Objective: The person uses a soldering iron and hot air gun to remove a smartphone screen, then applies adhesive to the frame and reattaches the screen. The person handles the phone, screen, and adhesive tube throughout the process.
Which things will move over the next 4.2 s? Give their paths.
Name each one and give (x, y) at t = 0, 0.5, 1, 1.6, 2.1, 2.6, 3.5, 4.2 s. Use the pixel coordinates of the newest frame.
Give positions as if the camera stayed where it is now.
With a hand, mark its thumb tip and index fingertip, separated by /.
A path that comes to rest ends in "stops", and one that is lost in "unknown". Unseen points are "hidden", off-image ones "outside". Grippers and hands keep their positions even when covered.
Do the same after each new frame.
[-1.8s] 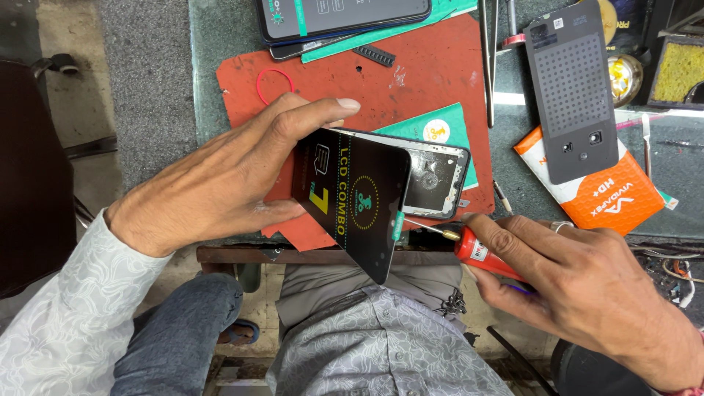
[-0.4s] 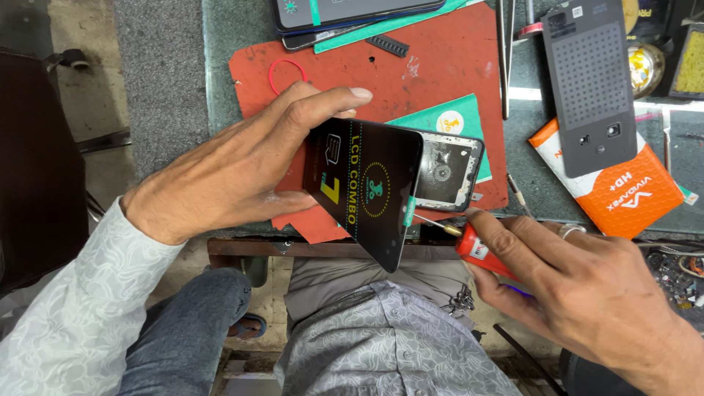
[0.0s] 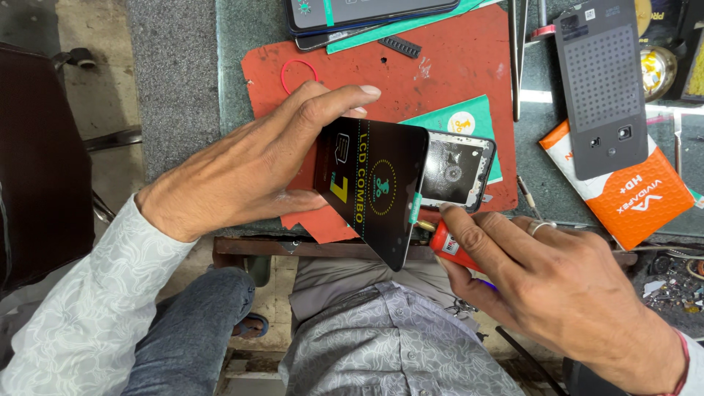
replacement LCD screen with green backing: (372, 187) (364, 182) (353, 161) (399, 158) (375, 140) (241, 108) (318, 94) (330, 109)
open smartphone frame: (453, 171) (444, 168) (428, 163) (487, 165) (455, 165) (403, 155) (492, 136) (494, 136)
red handheld tool with thin metal tip: (456, 247) (442, 244) (490, 249) (570, 244) (550, 238) (471, 172) (581, 155) (451, 296)
left hand: (323, 212)/(367, 96) (324, 209)/(363, 93) (328, 205)/(349, 88) (347, 207)/(376, 84) (344, 196)/(350, 68) (303, 167)/(265, 74) (235, 150)/(202, 99) (392, 259)/(397, 250)
right hand: (453, 268)/(456, 205) (434, 266)/(440, 202) (476, 261)/(496, 209) (617, 232)/(592, 194) (538, 240)/(569, 203) (444, 208)/(484, 127) (545, 197)/(619, 133) (433, 323)/(447, 278)

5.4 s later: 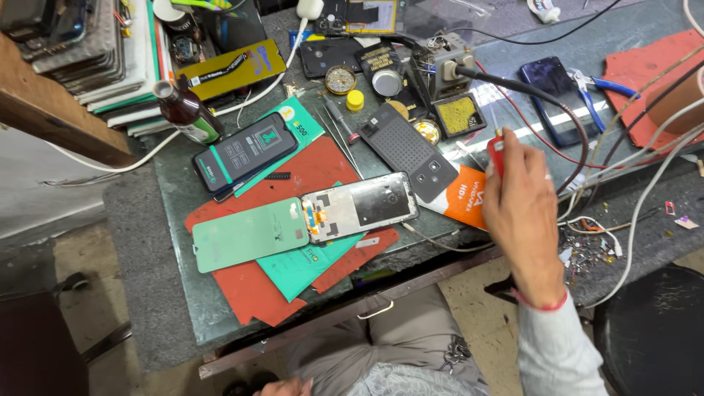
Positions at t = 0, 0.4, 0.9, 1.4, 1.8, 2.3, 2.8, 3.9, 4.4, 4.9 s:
red handheld tool with thin metal tip: (497, 154) (528, 123) (537, 140) stops
wooden drawer full of tools: (368, 303) (368, 303) (379, 301) (386, 342) (383, 340) (387, 335) stops
left hand: (317, 371)/(310, 377) (311, 368)/(313, 360) (327, 324)/(309, 292) (356, 368)/(319, 330) outside/(306, 372) (289, 393)/(300, 373) (335, 375)/(327, 363) (360, 348)/(363, 326) (330, 331)/(330, 313) (77, 335)/outside
right hand: (495, 169)/(512, 127) (507, 162)/(510, 126) (400, 304)/(421, 277) (427, 377)/(454, 349) (469, 321)/(483, 329) (440, 295)/(461, 308) (429, 299)/(441, 298) unknown

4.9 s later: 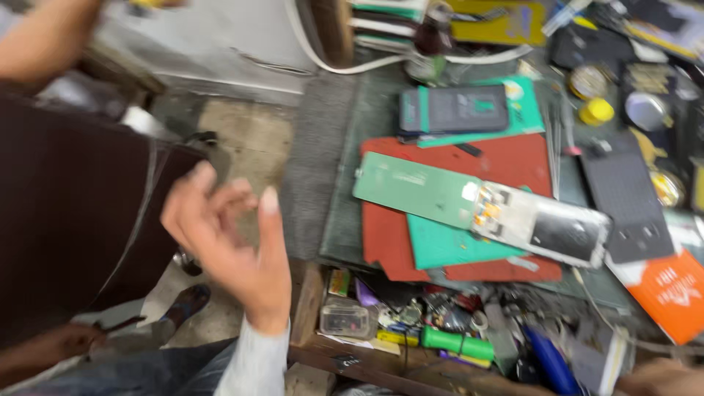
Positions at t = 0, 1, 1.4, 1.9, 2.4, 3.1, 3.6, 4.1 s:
yellow and blue adhesive tube: hidden (295, 169) (487, 360) (517, 372) (600, 335) (566, 356) (562, 357) (574, 350)
left hand: (268, 195)/(206, 175) (292, 193)/(282, 158) (437, 374)/(463, 340) (463, 340)/(435, 337) (506, 184)/(493, 177) (561, 63)/(556, 57) (546, 51)/(552, 49) (568, 80)/(570, 63)
right hand: outside/(641, 388) (550, 367)/(477, 294) (504, 372)/(495, 323) (541, 390)/(501, 356) (627, 372)/(623, 330) (596, 381)/(578, 347) (592, 380)/(576, 348) (601, 373)/(586, 334)

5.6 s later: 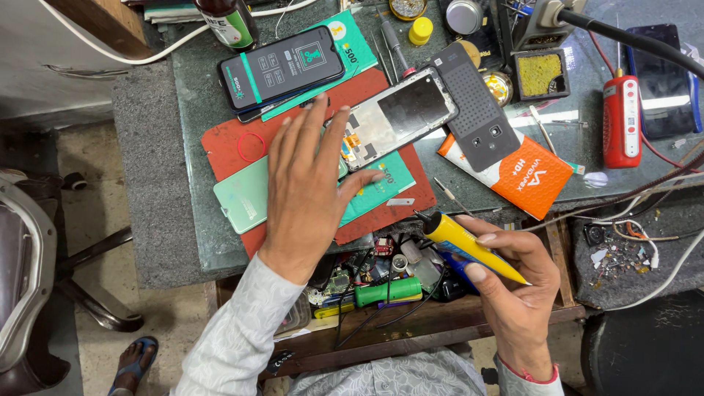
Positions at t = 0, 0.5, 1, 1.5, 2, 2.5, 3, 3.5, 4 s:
replacement LCD screen with green backing: (246, 196) (278, 177) stops
yellow and blue adhesive tube: (473, 247) (450, 280) (391, 306) (422, 297) (408, 289) (467, 243) (478, 193) (404, 148) (396, 150)
left hand: (380, 171)/(343, 108) (385, 258)/(382, 247) (338, 261)/(337, 270) (212, 245)/(252, 219) (183, 177)/(154, 147) (186, 211)/(128, 205) (154, 222)/(143, 234) (144, 231)/(143, 247) (144, 250)/(142, 271)
right hand: (469, 267)/(485, 241) (449, 306)/(445, 283) (409, 347)/(387, 329) (422, 325)/(415, 305) (413, 317)/(401, 300) (485, 261)/(473, 224) (502, 205)/(489, 175) (413, 159)/(419, 131) (404, 164)/(408, 136)

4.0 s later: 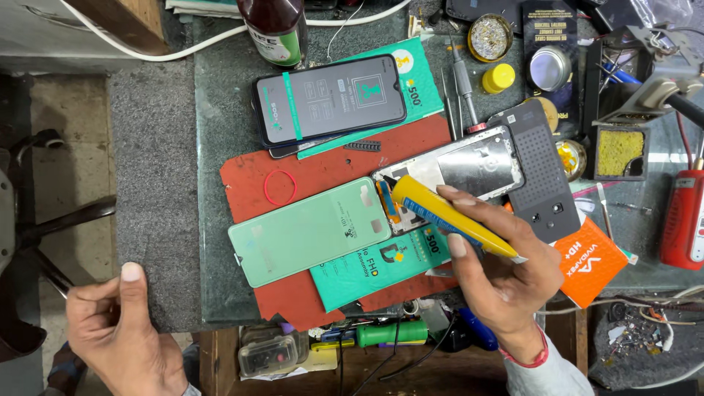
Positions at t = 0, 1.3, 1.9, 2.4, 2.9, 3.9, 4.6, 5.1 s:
replacement LCD screen with green backing: (309, 231) (309, 231) (309, 231) (309, 231) (260, 245) stops
left hand: (131, 269)/(126, 294) (115, 271)/(106, 292) (108, 292)/(116, 298) (388, 260)/(329, 168) (413, 245)/(356, 136) stops
right hand: (457, 234)/(469, 206) (446, 228)/(455, 199) (445, 227)/(453, 200) (448, 225)/(456, 198) (454, 229)/(465, 200) (447, 234)/(458, 205) (461, 232)/(472, 204) (463, 231)/(474, 203)

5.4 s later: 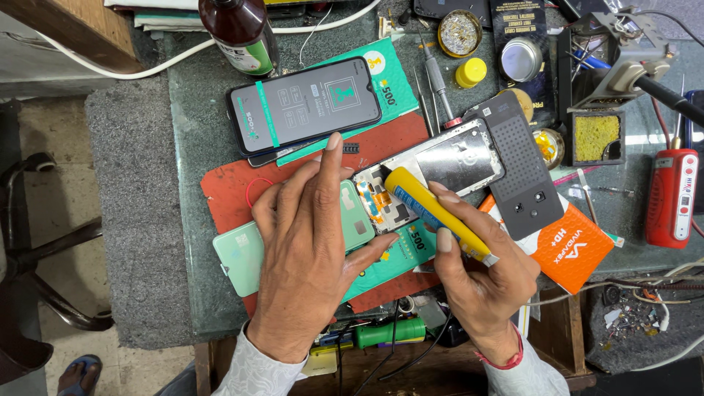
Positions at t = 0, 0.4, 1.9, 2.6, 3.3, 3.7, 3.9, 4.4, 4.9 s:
yellow and blue adhesive tube: (436, 213) (449, 210) (483, 196) (487, 196) (501, 189) (505, 187) (514, 184) (519, 182) (524, 181)
right hand: (444, 225)/(452, 198) (454, 222)/(466, 192) (486, 208)/(500, 178) (492, 205)/(503, 176) (504, 198)/(515, 171) (511, 198)/(521, 170) (518, 194)/(528, 168) (524, 193)/(532, 165) (530, 191)/(538, 164)

